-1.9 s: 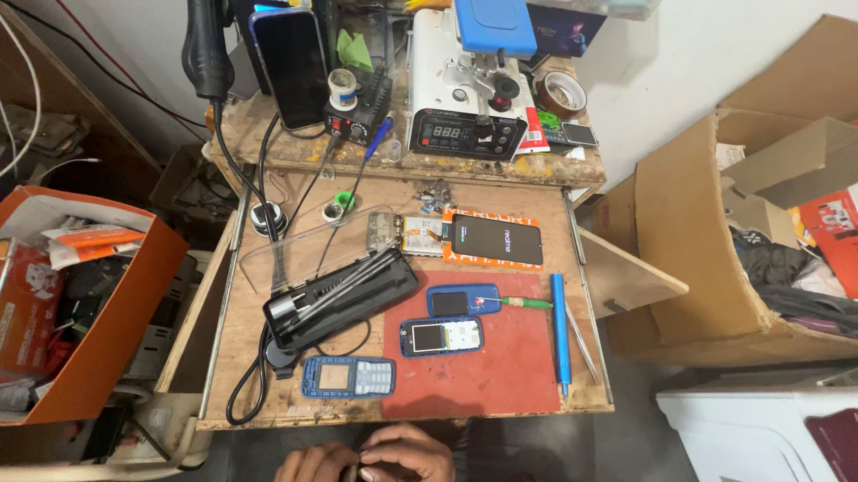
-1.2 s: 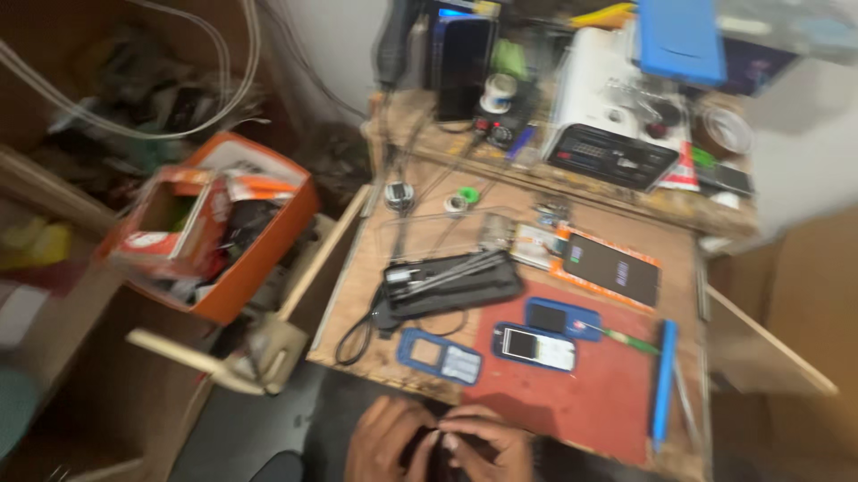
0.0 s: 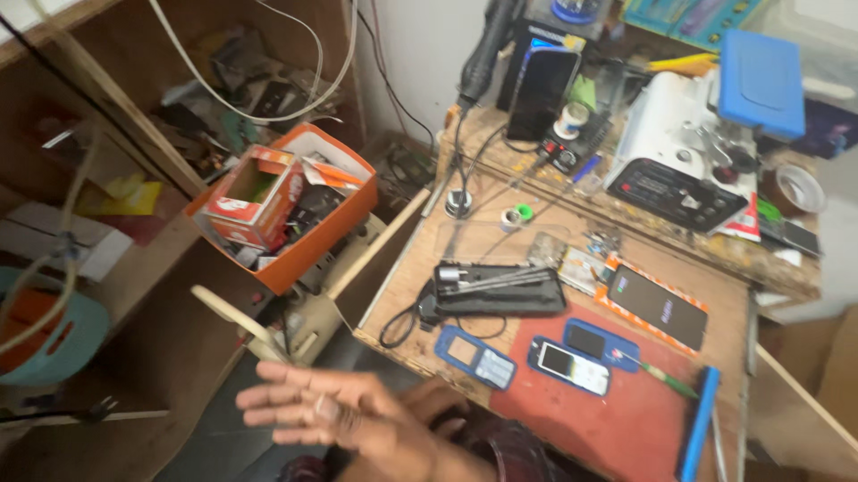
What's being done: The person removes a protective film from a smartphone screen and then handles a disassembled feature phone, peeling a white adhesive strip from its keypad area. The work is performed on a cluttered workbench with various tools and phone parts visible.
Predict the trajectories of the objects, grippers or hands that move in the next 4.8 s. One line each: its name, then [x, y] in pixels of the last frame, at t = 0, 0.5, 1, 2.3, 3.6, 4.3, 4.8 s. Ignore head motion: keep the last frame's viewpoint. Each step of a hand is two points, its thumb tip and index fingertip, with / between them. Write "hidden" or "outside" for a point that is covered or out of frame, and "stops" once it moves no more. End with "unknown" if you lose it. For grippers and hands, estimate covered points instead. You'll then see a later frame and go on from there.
black smartphone with cracked screen film: hidden [455, 418] [554, 386] [573, 406] outside outside outside
black ESD Plus card with red and yellow print: hidden hidden hidden [625, 353] [626, 415] [638, 444] [639, 452]
left hand: [450, 416]/[458, 405] [462, 387]/[459, 374] [556, 351]/[561, 337] [588, 365]/[591, 355] [553, 445]/[554, 436] [562, 452]/[564, 443] outside/[581, 450]
right hand: [322, 404]/[267, 368] [309, 456]/[275, 387] unknown

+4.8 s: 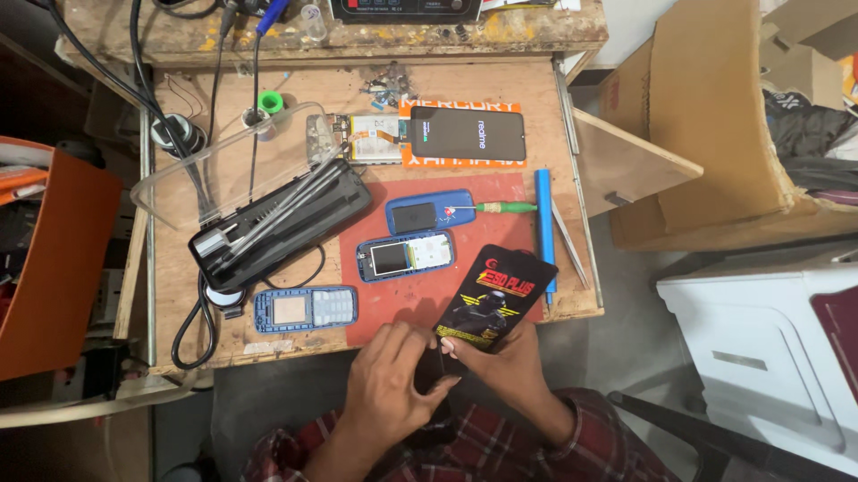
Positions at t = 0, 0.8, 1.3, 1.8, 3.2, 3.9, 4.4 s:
black ESD Plus card with red and yellow print: [495, 299] [498, 310] [497, 318] [496, 318] [502, 306] [490, 322] [483, 311]
left hand: [448, 376]/[430, 346] [444, 365]/[422, 337] [444, 367]/[425, 340] [445, 366]/[428, 347] [393, 353]/[438, 342] [400, 345]/[448, 350] [384, 348]/[404, 335]
right hand: [451, 342]/[450, 331] [452, 344]/[451, 335] [452, 344]/[454, 334] [451, 344]/[453, 331] [471, 352]/[476, 333] [479, 361]/[476, 355] [486, 371]/[486, 357]

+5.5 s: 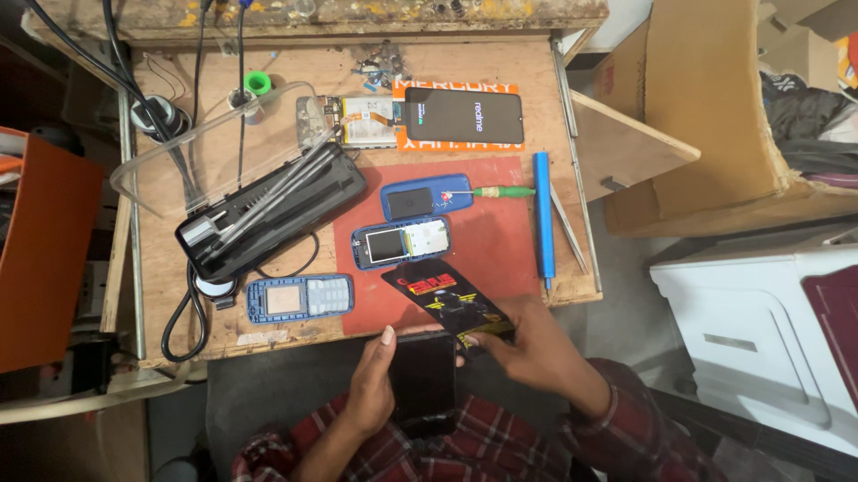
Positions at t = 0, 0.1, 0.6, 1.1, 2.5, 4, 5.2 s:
black ESD Plus card with red and yellow print: [449, 300] [443, 288] [460, 285] [462, 283] [452, 325] [413, 340] [430, 332]
left hand: [385, 333]/[425, 330] [388, 334]/[428, 334] [436, 357]/[436, 333] [461, 368]/[447, 333] [394, 349]/[429, 346] [399, 344]/[449, 350] [416, 347]/[411, 339]
right hand: [472, 339]/[475, 333] [467, 339]/[469, 329] [465, 330]/[462, 322] [465, 333]/[460, 325] [474, 346]/[479, 328] [440, 338]/[462, 339] [460, 333]/[474, 324]

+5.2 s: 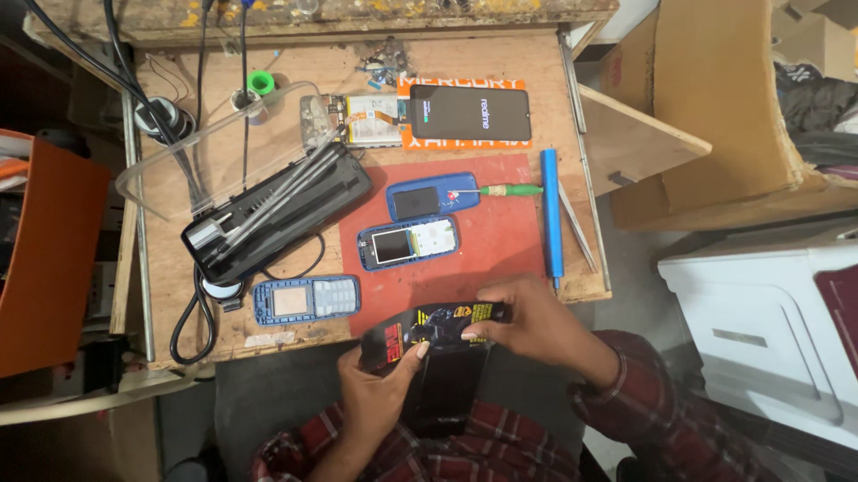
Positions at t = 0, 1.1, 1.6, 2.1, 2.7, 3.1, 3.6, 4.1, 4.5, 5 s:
black ESD Plus card with red and yellow print: [436, 332] [456, 333] [469, 339] [462, 340] [415, 356] [421, 351] [436, 350] [423, 360] [413, 352] [431, 353]
left hand: [421, 347]/[416, 339] [430, 341]/[428, 341] [449, 337]/[447, 328] [445, 352]/[445, 343] [404, 380]/[399, 373] [400, 365]/[397, 356] [409, 362]/[408, 360] [404, 381]/[400, 375] [397, 377]/[393, 364] [407, 360]/[405, 362]
right hand: [466, 333]/[480, 324] [490, 343]/[496, 338] [512, 351]/[508, 347] [512, 355]/[514, 356] [476, 343]/[479, 342] [484, 357]/[488, 361] [487, 367]/[486, 362] [482, 356]/[485, 357] [479, 350]/[483, 349] [480, 380]/[472, 372]

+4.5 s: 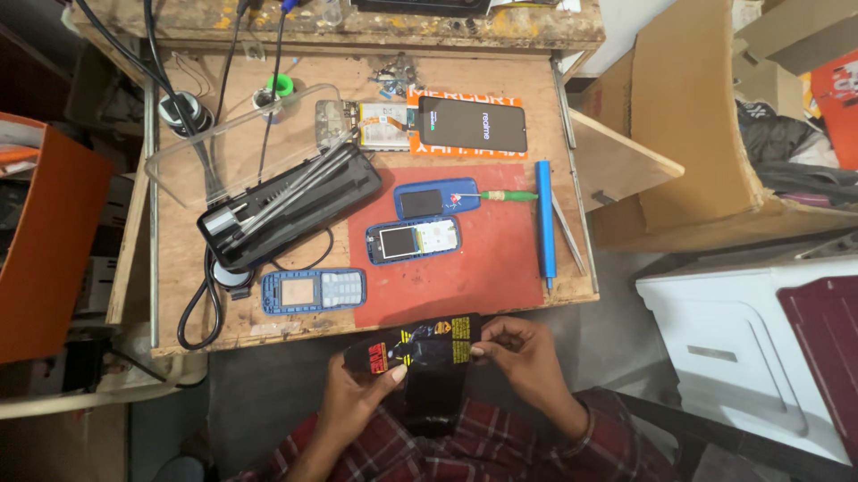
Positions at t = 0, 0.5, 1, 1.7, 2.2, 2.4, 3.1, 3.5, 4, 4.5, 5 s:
black ESD Plus card with red and yellow print: [414, 345] [432, 345] [420, 350] [433, 351] [426, 358] [424, 362] [424, 364] [425, 360] [409, 372] [415, 375] [429, 372]
left hand: [399, 368]/[394, 357] [411, 351]/[408, 352] [406, 366]/[403, 360] [410, 354]/[409, 357] [415, 383]/[406, 385] [407, 384]/[400, 375] [403, 371]/[405, 373] [402, 374]/[396, 372] [396, 391]/[381, 383] [401, 380]/[400, 380] [408, 363]/[409, 363]
right hand: [477, 344]/[481, 344] [478, 374]/[471, 366] [479, 360]/[485, 365] [475, 381]/[466, 367] [483, 359]/[496, 360] [480, 364]/[491, 363] [469, 389]/[459, 376] [471, 369]/[468, 365] [468, 360]/[473, 358] [468, 378]/[470, 376] [465, 397]/[458, 389]

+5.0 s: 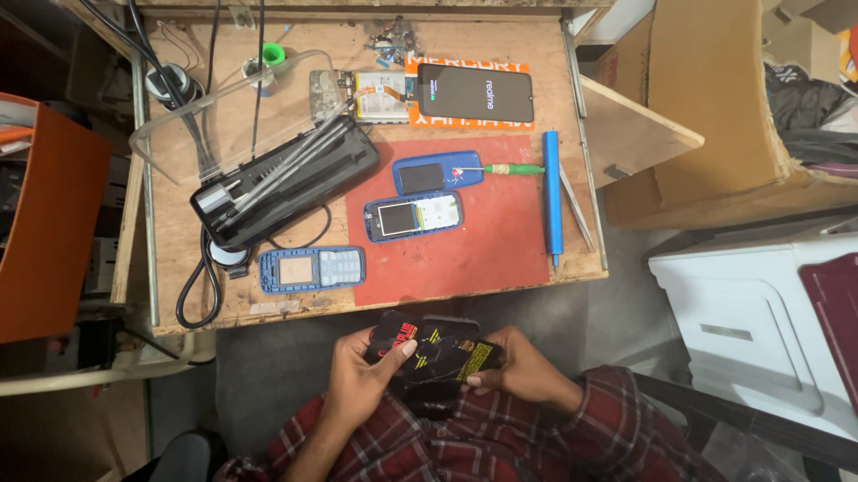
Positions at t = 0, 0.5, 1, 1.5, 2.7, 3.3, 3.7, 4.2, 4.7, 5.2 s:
black smartphone with cracked screen film: [440, 368] [440, 368] [440, 368] [440, 368] [440, 368] [451, 356] [446, 359] [446, 359] [447, 357] [443, 350]
black ESD Plus card with red and yellow print: [433, 352] [419, 351] [413, 357] [415, 359] [431, 351] [436, 353] [428, 357] [427, 363] [430, 365] [414, 368]
left hand: [411, 343]/[412, 343] [399, 355]/[401, 357] [401, 380]/[393, 388] [398, 386]/[374, 372] [408, 350]/[408, 349] [418, 366]/[416, 367] [415, 381]/[410, 384] [414, 391]/[406, 396] [409, 377]/[410, 371] [353, 304]/[402, 318]
right hand: [470, 378]/[463, 370] [468, 367]/[459, 357] [473, 346]/[480, 345] [469, 346]/[476, 344] [474, 383]/[470, 367] [482, 347]/[470, 339] [480, 343]/[490, 342] [477, 342]/[485, 340] [478, 366]/[473, 358] [474, 349]/[488, 339]

